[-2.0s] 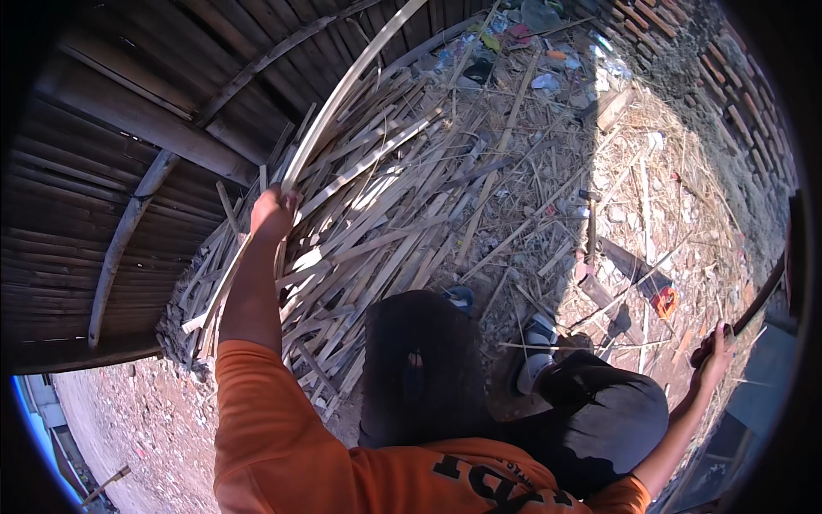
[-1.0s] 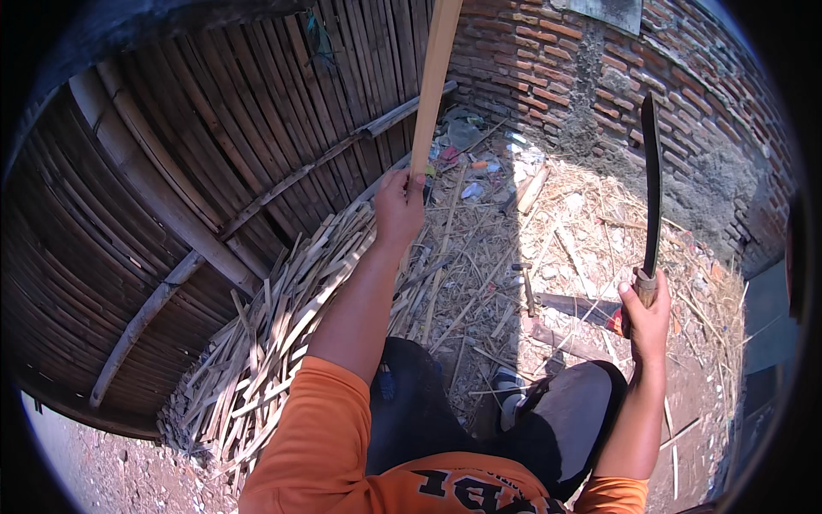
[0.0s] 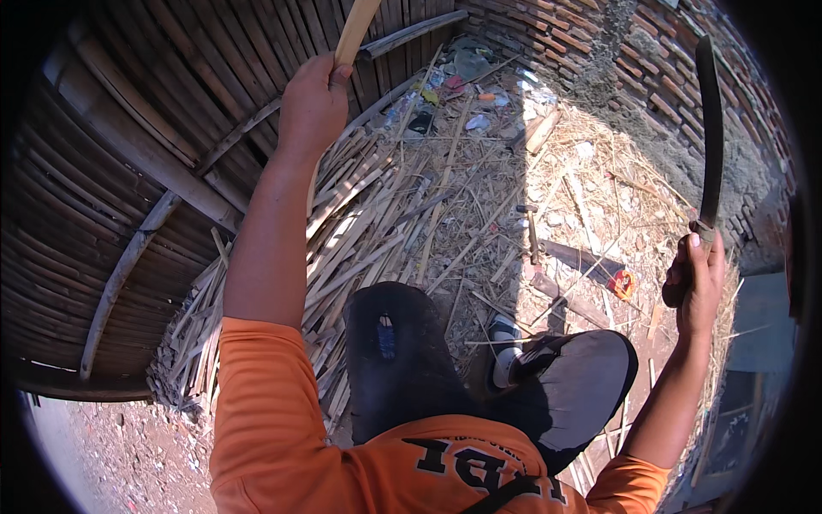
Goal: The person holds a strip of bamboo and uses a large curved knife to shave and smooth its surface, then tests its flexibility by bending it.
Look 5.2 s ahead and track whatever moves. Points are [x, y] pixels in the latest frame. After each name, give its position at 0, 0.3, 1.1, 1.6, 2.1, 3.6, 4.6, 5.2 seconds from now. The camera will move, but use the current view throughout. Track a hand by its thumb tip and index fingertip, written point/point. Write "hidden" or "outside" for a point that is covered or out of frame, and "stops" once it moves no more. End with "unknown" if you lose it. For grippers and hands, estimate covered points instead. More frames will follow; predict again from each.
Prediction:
long flat bamboo strip: [344, 58] [376, 110] [543, 64] [529, 53] [517, 49] [578, 84] [432, 273] [432, 273]
large curved knife with wooden handle: [710, 180] [672, 185] hidden hidden hidden hidden [257, 139] [343, 195]
left hand: [346, 67]/[340, 66] [350, 149]/[346, 142] [493, 177]/[491, 172] [488, 177]/[485, 176] [484, 176]/[481, 172] unknown
right hand: [694, 234]/[693, 226] [659, 222]/[656, 226] unknown

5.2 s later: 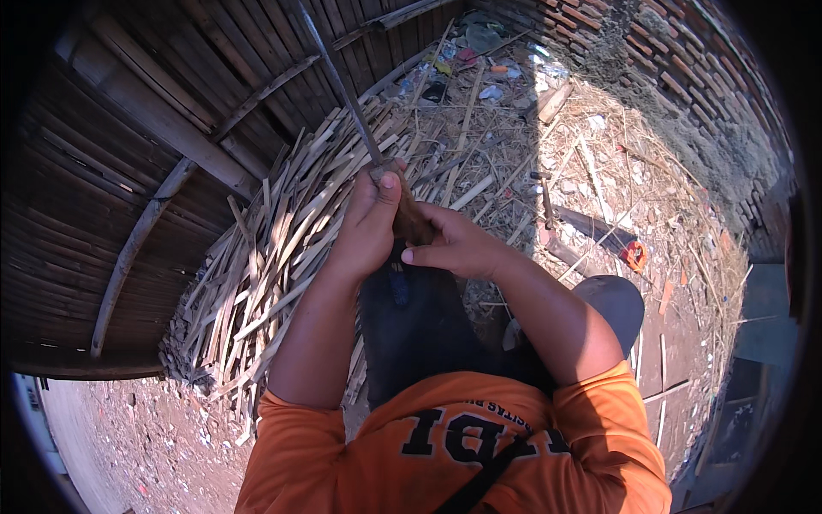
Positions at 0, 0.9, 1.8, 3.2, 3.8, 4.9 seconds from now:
long flat bamboo strip: [465, 198] [465, 198] [413, 244] [330, 198] [417, 87] [615, 88]
large curved knife with wooden handle: [366, 139] [628, 173] [602, 182] [604, 183] [630, 198] [750, 167]
left hand: [388, 170]/[401, 168] [305, 316]/[291, 325] [290, 306]/[278, 317] [180, 239]/[160, 238] [257, 25]/outside [644, 8]/[640, 3]
right hand: [402, 245]/[393, 220] [618, 256]/[615, 250] [599, 260]/[601, 256] [599, 258]/[599, 258] [614, 268]/[614, 270] [724, 269]/[691, 266]

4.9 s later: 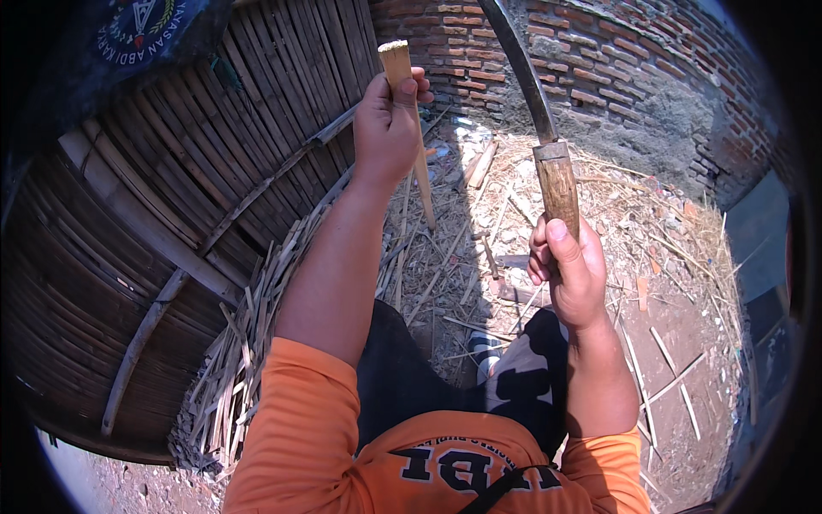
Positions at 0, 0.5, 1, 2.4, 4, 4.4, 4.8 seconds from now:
long flat bamboo strip: [417, 148] [425, 149] [408, 108] [379, 132] [320, 164] [308, 174] [314, 145]
large curved knife with wooden handle: [543, 125] [464, 115] [394, 112] [273, 130] [147, 235] [162, 184] [185, 131]
left hand: [410, 80]/[419, 72] [424, 78]/[432, 71] [417, 150]/[421, 160] [262, 173]/[288, 168] [151, 199]/[160, 197] [155, 185]/[164, 174] [170, 175]/[189, 178]
right hand: [555, 220]/[538, 238] [487, 222]/[475, 229] [386, 237]/[402, 222] [364, 140]/[373, 137] [487, 279]/[502, 277] [481, 274]/[489, 279] [488, 248]/[488, 259]

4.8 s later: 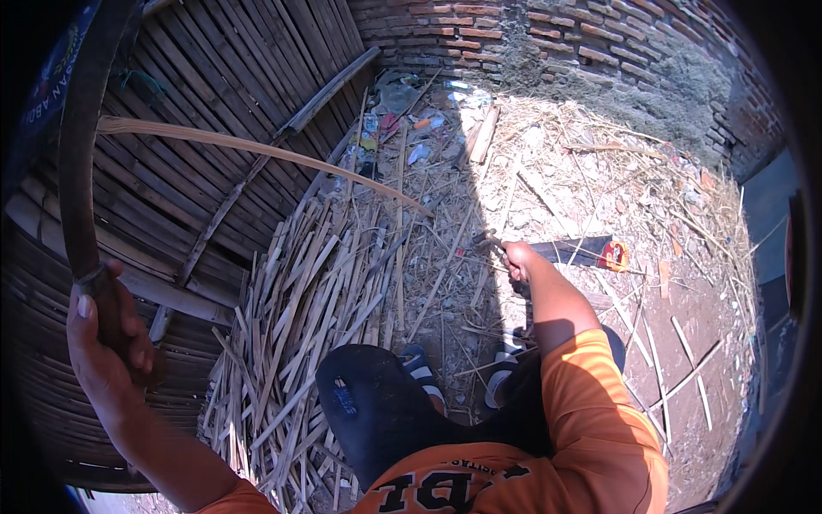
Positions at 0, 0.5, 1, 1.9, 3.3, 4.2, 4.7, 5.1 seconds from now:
long flat bamboo strip: [272, 152] [312, 231] [340, 287] [331, 286] [318, 175] [326, 166] [334, 263] [286, 239]
large curved knife with wooden handle: [80, 218] [153, 163] [176, 173] [205, 162] [286, 145] [319, 131] [249, 171] [169, 185]
dark-handled hammer: [498, 247] [584, 43] hidden hidden hidden hidden hidden [458, 63]
left hand: [76, 295]/[109, 267] [150, 277]/[193, 264] [191, 290]/[229, 299] [253, 304]/[276, 288] [348, 265]/[343, 258] [376, 262]/[365, 249] [300, 276]/[314, 278] [186, 274]/[225, 256]
right hand: [503, 241]/[504, 255] [618, 120]/[603, 137] unknown

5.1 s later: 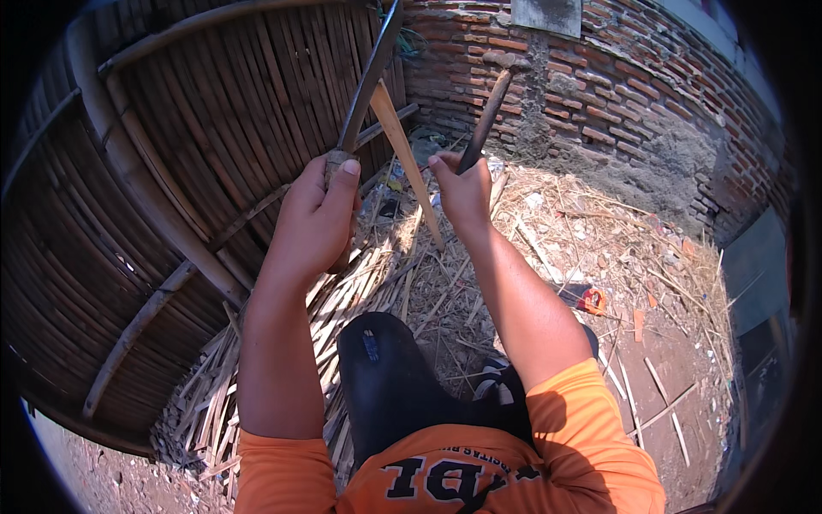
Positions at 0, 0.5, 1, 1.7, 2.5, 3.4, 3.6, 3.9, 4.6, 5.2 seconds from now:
long flat bamboo strip: [410, 164] [387, 145] [397, 139] [423, 154] [436, 159] [436, 157] [439, 159] [427, 155] [441, 155] [443, 161]
large curved knife with wooden handle: [356, 118] [324, 115] [331, 114] [356, 103] [380, 107] [386, 107] [394, 107] [369, 102] [385, 105] [401, 108]
dark-handled hammer: [487, 118] [427, 115] [423, 113] [582, 23] [527, 38] [558, 31] [548, 31] [520, 102] [540, 36] [577, 27]
left hand: [349, 162]/[356, 173] [307, 153]/[320, 166] [325, 143]/[316, 184] [343, 133]/[332, 165] [373, 137]/[347, 171] [380, 141]/[353, 168] [386, 143]/[358, 171] [365, 135]/[341, 164] [382, 137]/[355, 166] [392, 143]/[365, 171]
right hand: [428, 158]/[445, 160] [389, 161]/[406, 161] [401, 152]/[417, 162] [587, 64]/[579, 20] [569, 75]/[562, 40] [572, 80]/[562, 45] [575, 74]/[563, 35] [562, 126]/[554, 96] [585, 58]/[580, 21] [583, 80]/[575, 39]

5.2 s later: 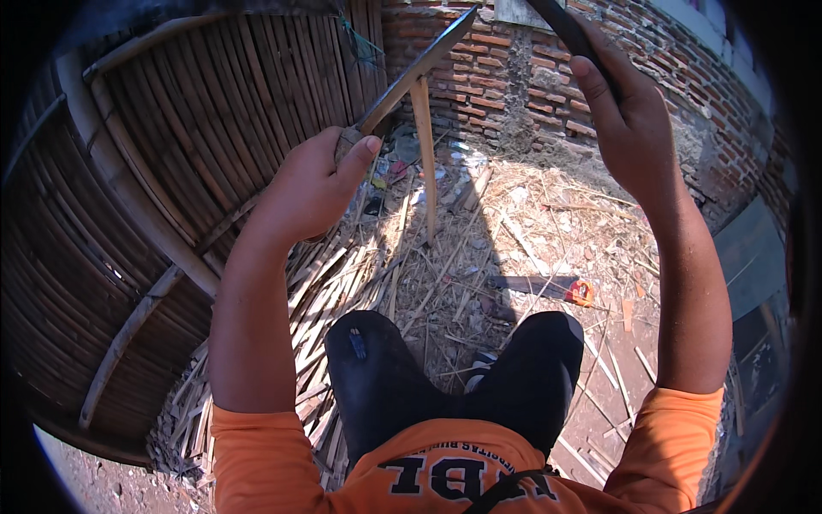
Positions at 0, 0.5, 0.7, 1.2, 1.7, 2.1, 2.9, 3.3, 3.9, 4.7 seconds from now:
long flat bamboo strip: [428, 157] [443, 165] [444, 166] [455, 170] [461, 175] [458, 170] [457, 176] [456, 170] [452, 173] [445, 170]
large curved knife with wooden handle: [385, 105] [409, 117] [412, 118] [425, 118] [432, 127] [429, 117] [431, 127] [429, 120] [425, 121] [414, 118]
dark-handled hammer: [560, 23] [545, 58] [552, 72] [600, 85] [574, 97] [572, 96] [576, 87] [630, 74] [595, 74] [636, 68]
left hand: [377, 140]/[350, 169] [391, 158]/[358, 187] [392, 161]/[360, 189] [398, 164]/[363, 188] [413, 167]/[377, 187] [410, 163]/[372, 183] [412, 168]/[377, 187] [410, 161]/[374, 183] [406, 164]/[369, 187] [398, 159]/[365, 182]
right hand: [565, 74]/[558, 34] [587, 114]/[582, 71] [603, 136]/[600, 88] [629, 166]/[634, 114] [611, 162]/[616, 112] [604, 161]/[609, 110] [600, 155]/[609, 108] [622, 153]/[634, 100] [614, 147]/[614, 144] [614, 134]/[617, 137]

